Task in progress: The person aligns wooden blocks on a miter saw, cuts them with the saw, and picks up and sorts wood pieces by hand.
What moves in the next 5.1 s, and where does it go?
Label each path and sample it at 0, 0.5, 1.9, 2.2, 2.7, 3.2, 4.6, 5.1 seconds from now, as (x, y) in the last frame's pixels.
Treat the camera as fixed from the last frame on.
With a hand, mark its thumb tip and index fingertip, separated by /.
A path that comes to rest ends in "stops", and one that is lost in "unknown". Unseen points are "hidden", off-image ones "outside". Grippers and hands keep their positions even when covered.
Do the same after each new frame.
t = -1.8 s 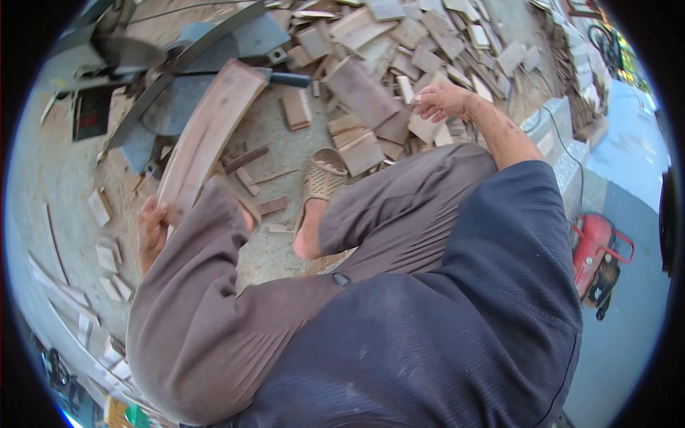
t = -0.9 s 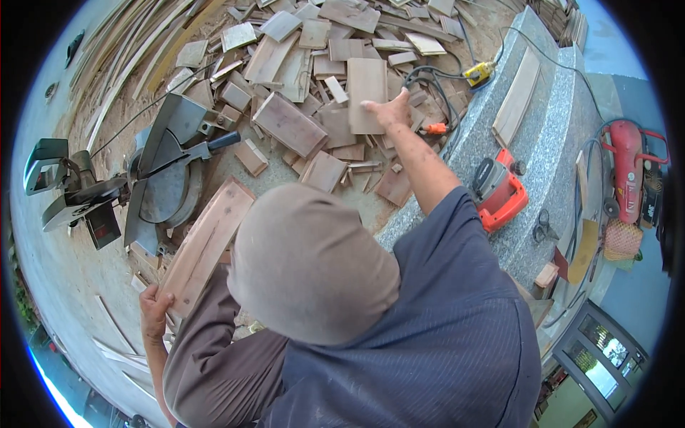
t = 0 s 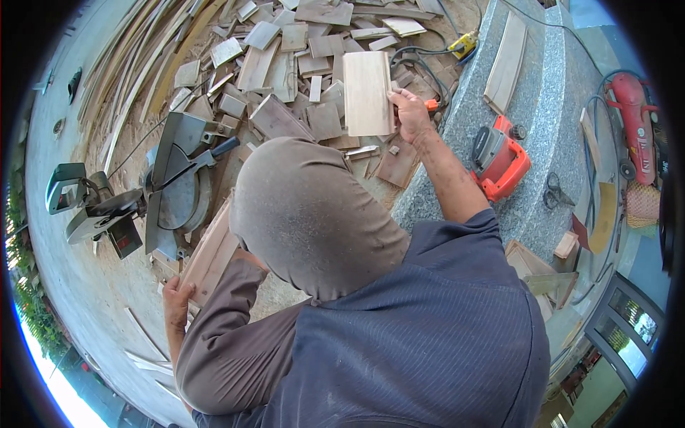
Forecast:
long reddish wooden plank: (212, 253) (213, 251) (226, 247) stops
short wide pale board: (368, 93) (377, 82) (354, 76) stops
pale grooved wooden plank: (281, 76) (281, 76) (277, 74) (279, 66) (307, 113) (303, 112) (297, 93) (316, 82)
right hand: (389, 92)/(382, 91) (379, 97)/(363, 96) (288, 86)/(304, 85) (303, 75)/(303, 80) (325, 186)/(321, 165) (337, 135)/(343, 134) (340, 123)/(343, 114) (346, 110)/(343, 112)

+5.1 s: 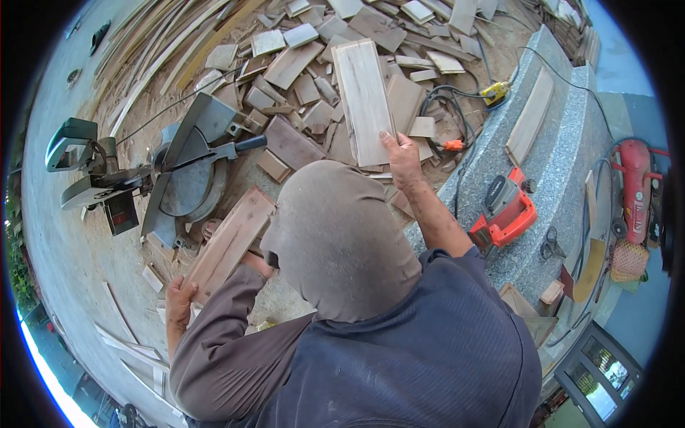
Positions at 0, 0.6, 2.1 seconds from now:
long reddish wooden plank: (229, 245) (189, 267) hidden
pale grooved wooden plank: (364, 103) (426, 62) (144, 159)
left hand: (194, 285)/(193, 276) (163, 323)/(156, 312) (152, 234)/(169, 224)
right hand: (380, 135)/(375, 135) (429, 115)/(421, 102) (195, 230)/(193, 214)

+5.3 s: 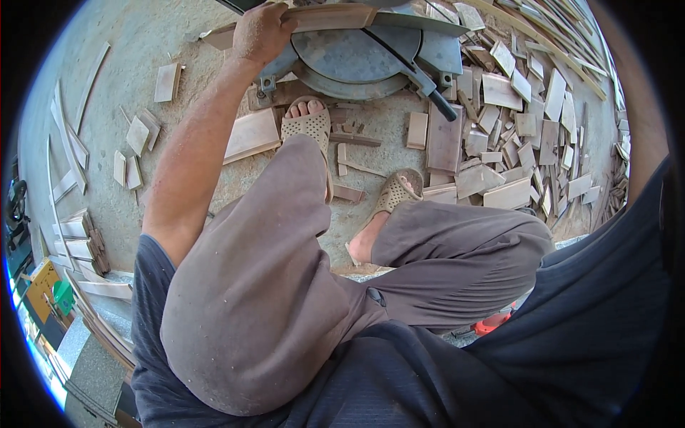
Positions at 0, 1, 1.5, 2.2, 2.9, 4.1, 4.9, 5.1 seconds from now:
pale grooved wooden plank: (316, 17) (314, 17) (324, 17) (323, 17) (321, 16) (227, 149) (229, 140) (238, 149)
left hand: (296, 20)/(282, 14) (295, 19)/(284, 12) (290, 20)/(289, 17) (296, 19)/(293, 12) (299, 15)/(295, 17) (231, 150)/(231, 155) (234, 148)/(235, 154) (231, 158)/(223, 167)

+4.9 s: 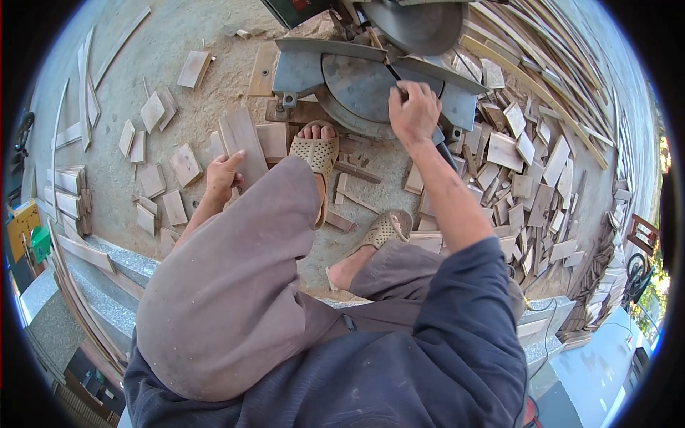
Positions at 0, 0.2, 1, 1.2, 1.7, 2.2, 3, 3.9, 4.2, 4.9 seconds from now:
miter saw with teal handle: (383, 66) (383, 66) (382, 81) (380, 83) (382, 79) (383, 81) (385, 84) (386, 63) (369, 61) (394, 65)
left hand: (241, 151)/(240, 156) (235, 159)/(226, 166) (269, 52)/(270, 70) (266, 52)/(267, 70) (270, 51)/(270, 69) (271, 52)/(271, 70) (268, 59)/(271, 70) (358, 16)/(344, 23) (357, 23)/(347, 30) (279, 166)/(246, 156)
right hand: (398, 89)/(403, 88) (440, 135)/(448, 132) (429, 157)/(441, 164) (422, 155)/(430, 160) (394, 168)/(389, 158) (389, 160)/(391, 164) (350, 157)/(350, 156) (349, 159)/(355, 167) (337, 160)/(343, 168) (357, 168)/(375, 162)

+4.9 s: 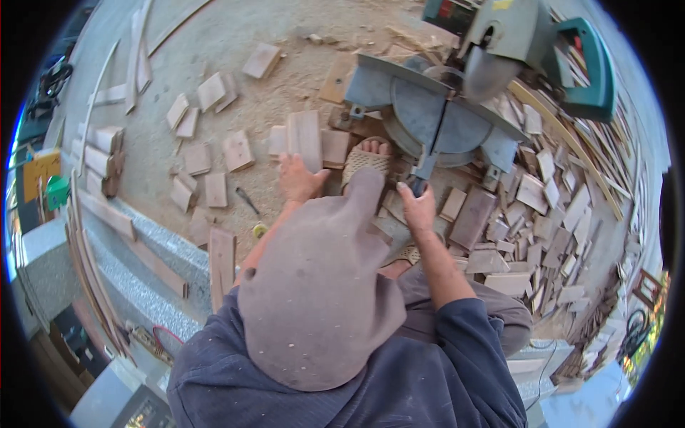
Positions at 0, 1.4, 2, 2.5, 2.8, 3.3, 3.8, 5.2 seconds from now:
pale grooved wooden plank: (305, 142) (439, 125) (445, 120) (447, 119) (447, 121) (448, 122) (427, 106) (466, 130)
smooth tan wooden board: (333, 147) (333, 147) (333, 147) (333, 147) (333, 147) (333, 147) (333, 147) (306, 148)
left hand: (328, 172)/(297, 157) (393, 102)/(397, 119) (399, 105)/(399, 118) (404, 103)/(401, 122) (406, 99)/(401, 119) (405, 99)/(398, 119) (408, 101)/(402, 124) (299, 160)/(301, 147)
right hand: (402, 187)/(417, 185) (472, 170)/(490, 148) (481, 161)/(493, 140) (483, 161)/(494, 139) (537, 132)/(539, 129) (601, 39)/(577, 48) (561, 146)/(561, 124) (603, 76)/(589, 70)

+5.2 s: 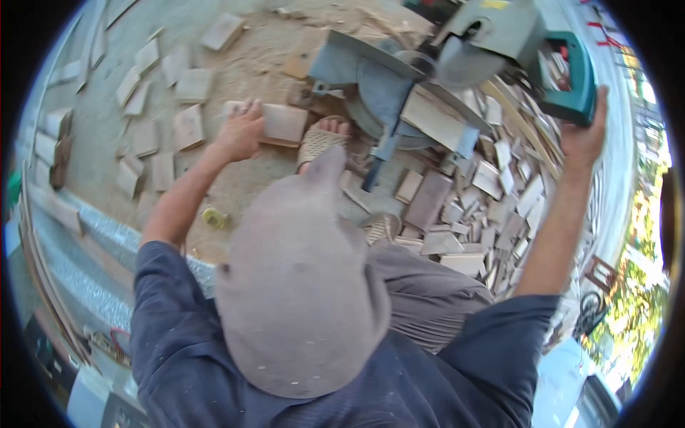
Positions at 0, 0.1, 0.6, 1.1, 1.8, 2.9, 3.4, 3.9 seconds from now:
pale grooved wooden plank: (433, 118) (433, 118) (454, 118) (464, 162) (455, 197) hidden hidden hidden
smooth tan wooden board: (268, 122) (272, 118) (296, 109) (400, 115) (410, 106) (413, 101) (409, 102) (371, 106)
miter saw with teal handle: (426, 77) (433, 80) (433, 80) (433, 80) (433, 80) (433, 80) (433, 80) (397, 78)
left hand: (259, 134)/(262, 121) (253, 130)/(257, 117) (251, 126)/(251, 125) (347, 98)/(343, 99) (370, 99)/(367, 110) (377, 89)/(375, 106) (378, 87)/(374, 111) (359, 88)/(356, 111)
right hand: (587, 95)/(573, 86) (527, 140)/(531, 134) (468, 144)/(473, 136) (476, 183)/(471, 180) (457, 220)/(458, 224) (433, 138)/(445, 125) (530, 111)/(529, 106) (547, 57)/(533, 62)

